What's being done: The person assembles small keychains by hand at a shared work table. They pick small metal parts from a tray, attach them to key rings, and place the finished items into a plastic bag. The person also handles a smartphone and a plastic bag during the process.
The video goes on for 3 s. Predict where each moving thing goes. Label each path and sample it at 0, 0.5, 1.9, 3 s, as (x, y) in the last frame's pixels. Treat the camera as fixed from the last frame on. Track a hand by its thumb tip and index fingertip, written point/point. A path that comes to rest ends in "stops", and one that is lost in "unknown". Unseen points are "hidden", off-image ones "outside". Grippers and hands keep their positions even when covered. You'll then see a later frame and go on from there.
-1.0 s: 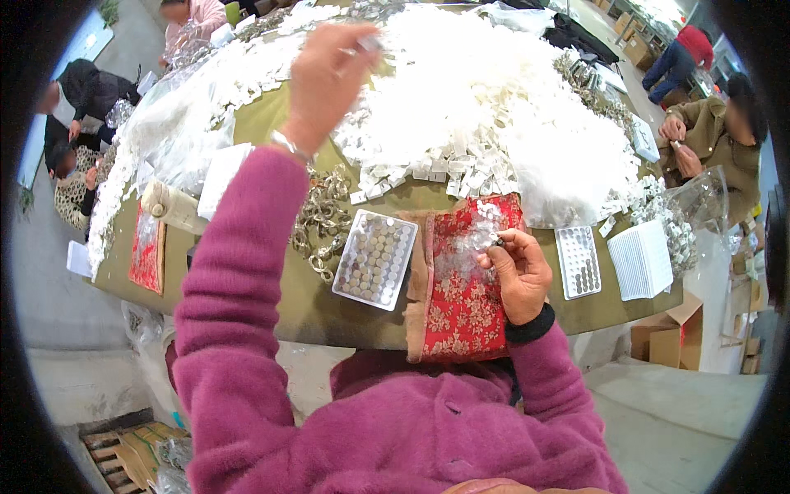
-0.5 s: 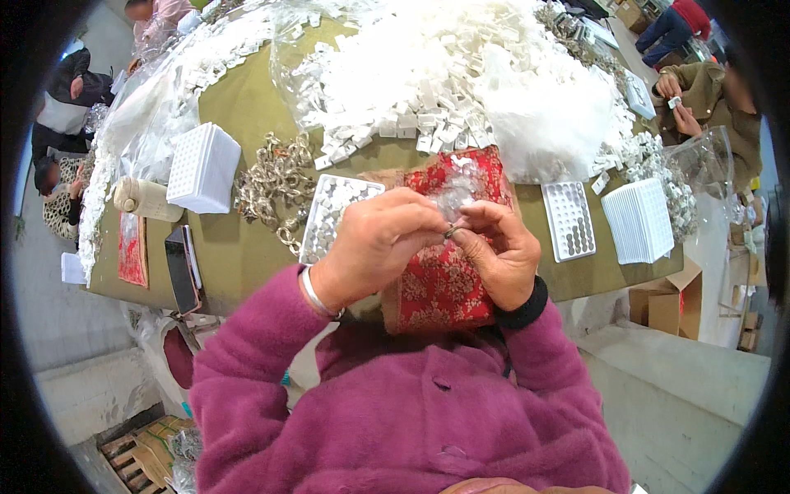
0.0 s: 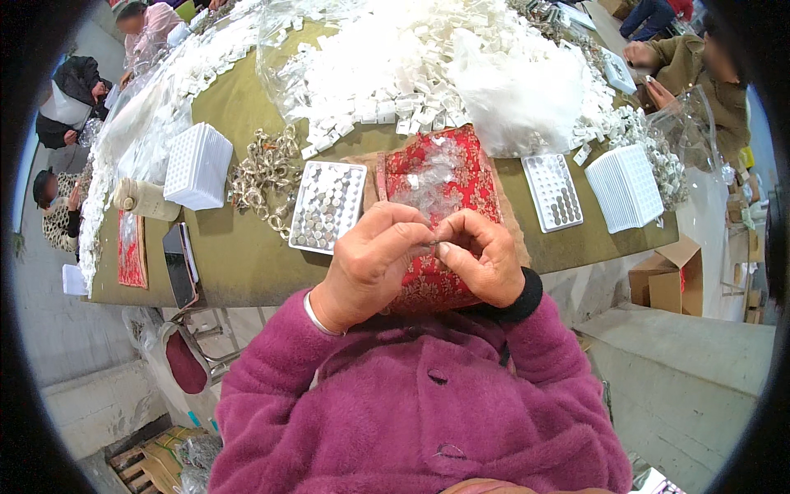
small round metal part: (436, 246) (437, 220) (462, 196) (402, 260)
left hand: (417, 246)/(425, 236) (426, 226)/(430, 213) (416, 118)/(417, 105) (395, 272)/(390, 249)
right hand: (440, 246)/(441, 243) (445, 222)/(442, 207) (466, 198)/(466, 191) (413, 262)/(404, 257)

